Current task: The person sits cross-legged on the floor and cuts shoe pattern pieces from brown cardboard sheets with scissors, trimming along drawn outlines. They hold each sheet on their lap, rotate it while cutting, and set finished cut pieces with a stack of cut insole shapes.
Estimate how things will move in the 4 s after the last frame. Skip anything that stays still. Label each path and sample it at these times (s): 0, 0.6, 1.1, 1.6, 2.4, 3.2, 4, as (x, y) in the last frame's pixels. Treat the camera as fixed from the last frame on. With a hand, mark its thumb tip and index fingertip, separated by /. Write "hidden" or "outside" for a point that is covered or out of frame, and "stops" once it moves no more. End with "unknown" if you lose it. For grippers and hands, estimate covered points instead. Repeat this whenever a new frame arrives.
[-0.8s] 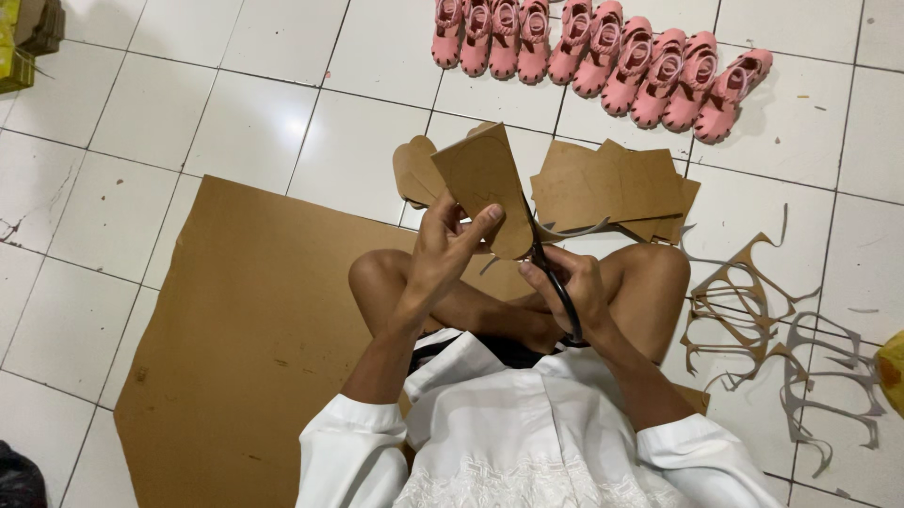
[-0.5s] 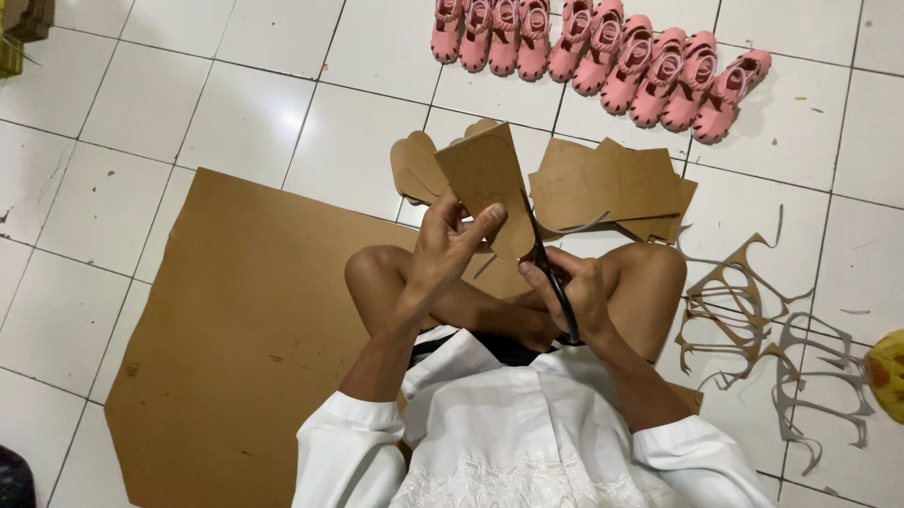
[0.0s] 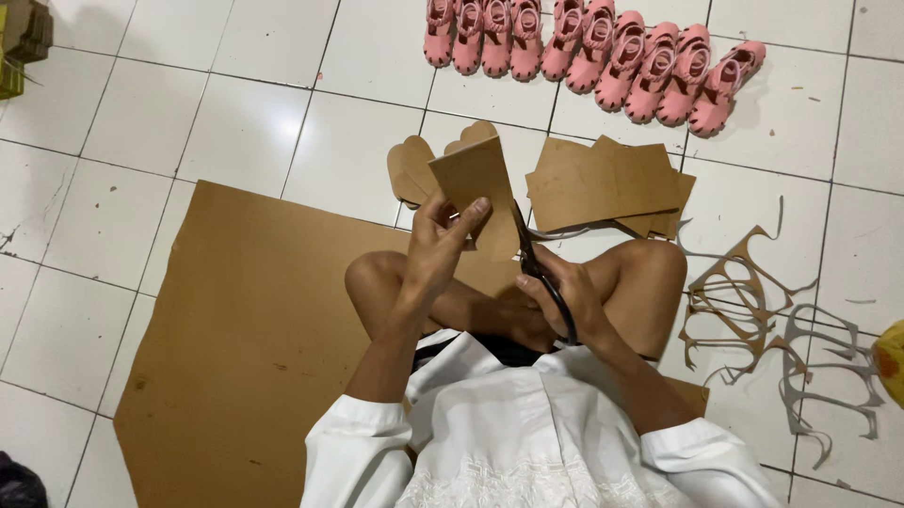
brown cardboard insole piece: (480, 195) (497, 211) (492, 219) (502, 237) (509, 249) (508, 262) (508, 277)
left hand: (485, 203)/(485, 190) (502, 221)/(501, 206) (493, 204)/(490, 190) (502, 221)/(500, 206) (512, 233)/(514, 218) (517, 245)/(519, 229) (524, 260)/(521, 237)

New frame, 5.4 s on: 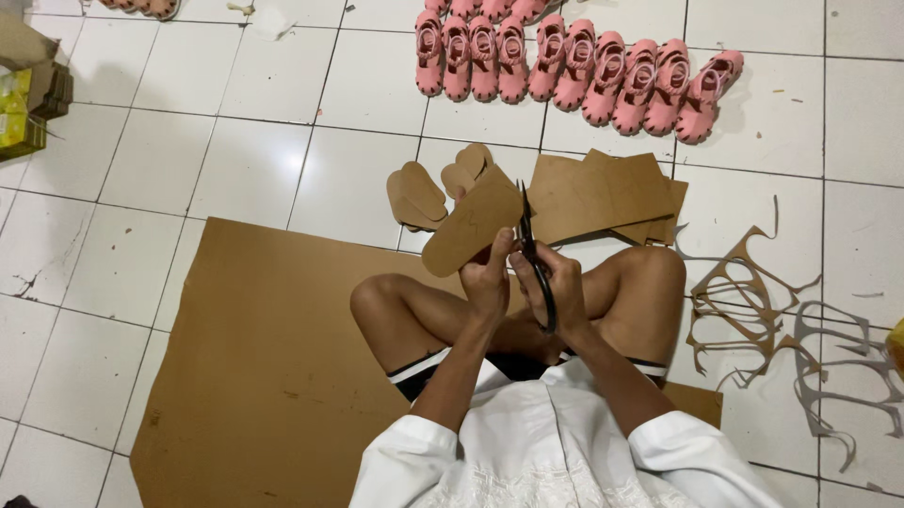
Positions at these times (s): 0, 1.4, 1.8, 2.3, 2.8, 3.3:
left hand: (509, 239)/(476, 201) (489, 232)/(465, 196) (484, 228)/(482, 215) (485, 230)/(487, 224) (483, 228)/(484, 223) (482, 225)/(482, 216)

